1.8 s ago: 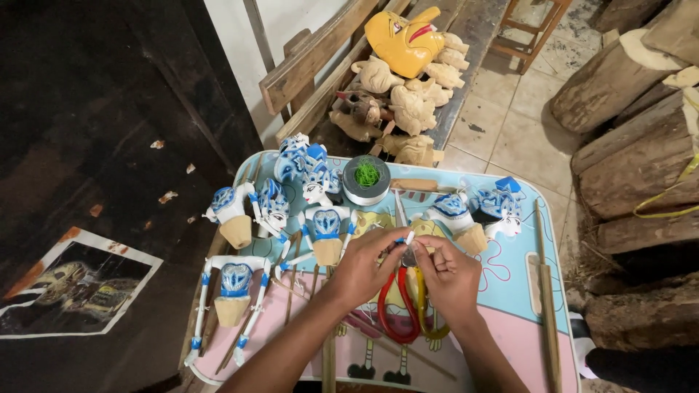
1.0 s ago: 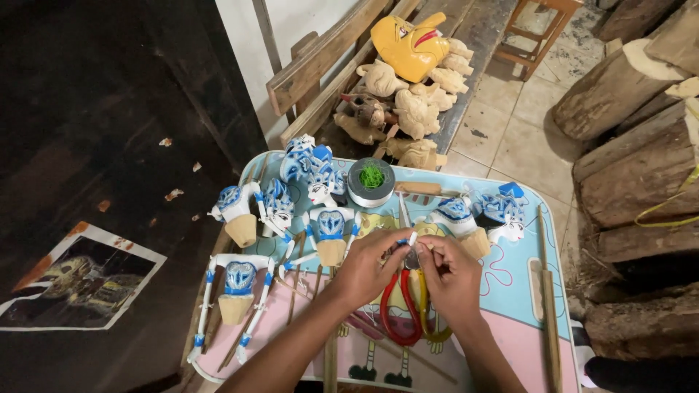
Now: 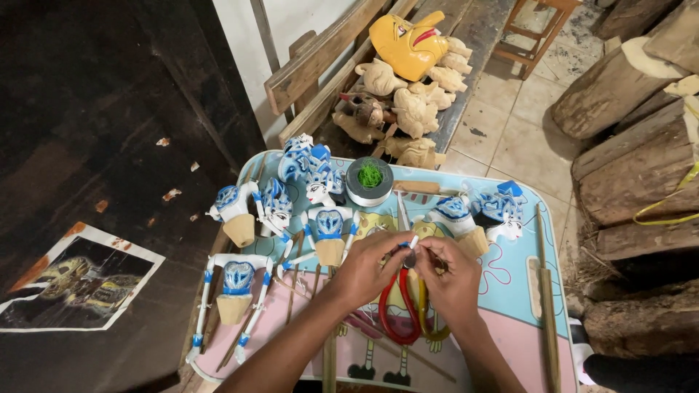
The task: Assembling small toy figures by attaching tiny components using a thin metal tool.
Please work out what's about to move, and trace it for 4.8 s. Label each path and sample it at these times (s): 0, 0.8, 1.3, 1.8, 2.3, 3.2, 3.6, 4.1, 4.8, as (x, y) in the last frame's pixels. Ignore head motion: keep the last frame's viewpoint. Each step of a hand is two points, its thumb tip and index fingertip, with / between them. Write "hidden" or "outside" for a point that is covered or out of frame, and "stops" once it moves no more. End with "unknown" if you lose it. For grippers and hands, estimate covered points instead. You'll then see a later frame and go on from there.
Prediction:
left hand: (405, 250)/(419, 234) (410, 249)/(417, 238) (406, 246)/(412, 242) (394, 241)/(397, 242) (390, 230)/(398, 232) (410, 247)/(413, 243) stops
right hand: (421, 246)/(419, 244) (416, 250)/(420, 237) (415, 248)/(420, 236) (413, 252)/(416, 234) (411, 249)/(410, 246) (408, 254)/(408, 248) (410, 254)/(409, 246) stops

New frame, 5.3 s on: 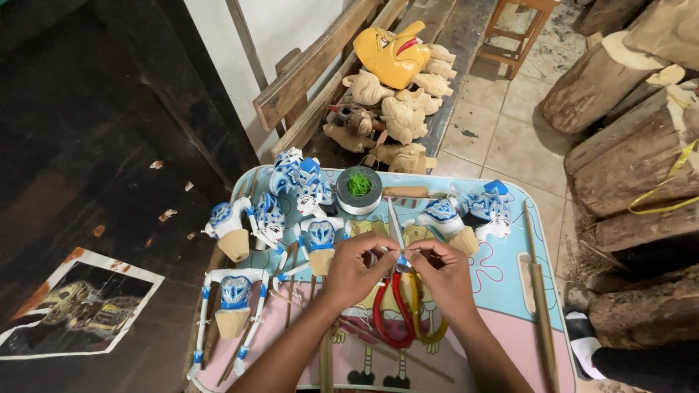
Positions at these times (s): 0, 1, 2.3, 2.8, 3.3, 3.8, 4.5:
left hand: (397, 252)/(402, 247) (393, 256)/(399, 251) (383, 236)/(388, 243) (388, 240)/(391, 244) (392, 248)/(394, 242) stops
right hand: (406, 252)/(404, 251) (416, 248)/(399, 247) (407, 257)/(405, 259) (404, 263)/(401, 261) (405, 267)/(402, 262) (442, 243)/(428, 244) (432, 255)/(426, 247)

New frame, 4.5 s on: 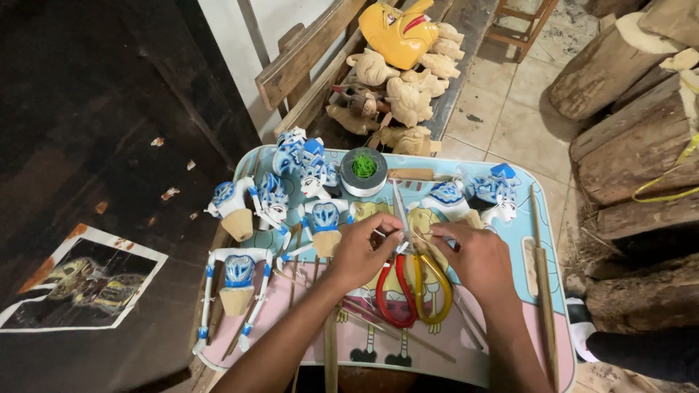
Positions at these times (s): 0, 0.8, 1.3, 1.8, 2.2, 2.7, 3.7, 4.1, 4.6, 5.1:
thin pale string: (421, 235) (420, 235) (416, 234) (415, 231) (415, 231) (414, 235) (409, 231) (407, 225) (405, 229) (405, 233)
right hand: (436, 237)/(431, 230) (436, 234)/(430, 225) (434, 243)/(426, 234) (429, 248)/(427, 239) (432, 235)/(426, 229) (422, 243)/(426, 245) (412, 223)/(413, 215) (411, 216)/(417, 207) (404, 228)/(409, 218) (405, 231)/(408, 218)

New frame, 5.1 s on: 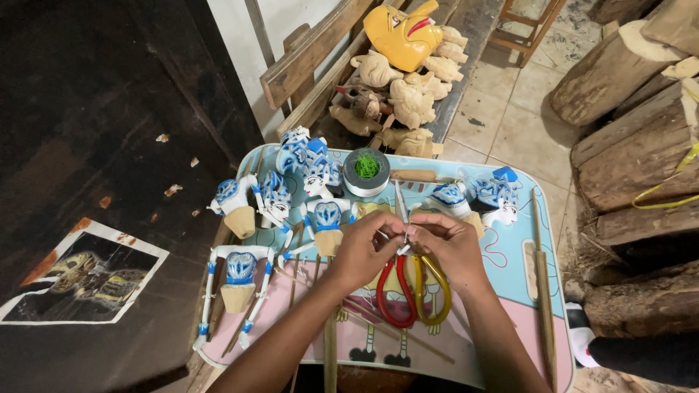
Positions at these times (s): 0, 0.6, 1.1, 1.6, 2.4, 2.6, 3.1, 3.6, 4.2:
small white and blue puppet arm: (400, 251) (397, 252) (394, 250) (391, 249) (385, 253) stops
thin pale string: (407, 233) (411, 229) (421, 221) (425, 222) (393, 210) (398, 223) (399, 223) (397, 228) (396, 230)
left hand: (401, 235)/(401, 227) (403, 238)/(409, 238) (401, 232)/(404, 230) (393, 226)/(397, 227) (397, 223)/(398, 219) (396, 221)/(396, 217) (397, 223)/(401, 215) (395, 224)/(397, 218) (390, 220)/(394, 216)
right hand: (407, 231)/(410, 218) (411, 234)/(412, 220) (435, 211)/(438, 206) (509, 194)/(507, 193) (406, 224)/(400, 224) (399, 229)/(397, 226) (398, 227)/(394, 228) (399, 234)/(397, 232) (406, 238)/(401, 237)

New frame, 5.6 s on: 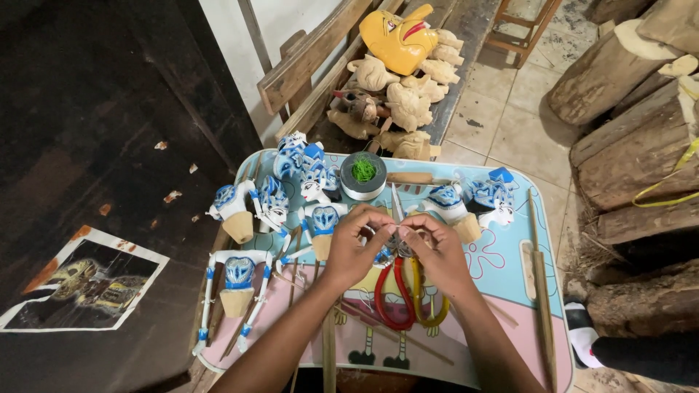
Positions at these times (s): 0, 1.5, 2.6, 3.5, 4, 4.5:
left hand: (392, 225)/(394, 222) (373, 214)/(380, 218) (391, 225)/(393, 221) stops

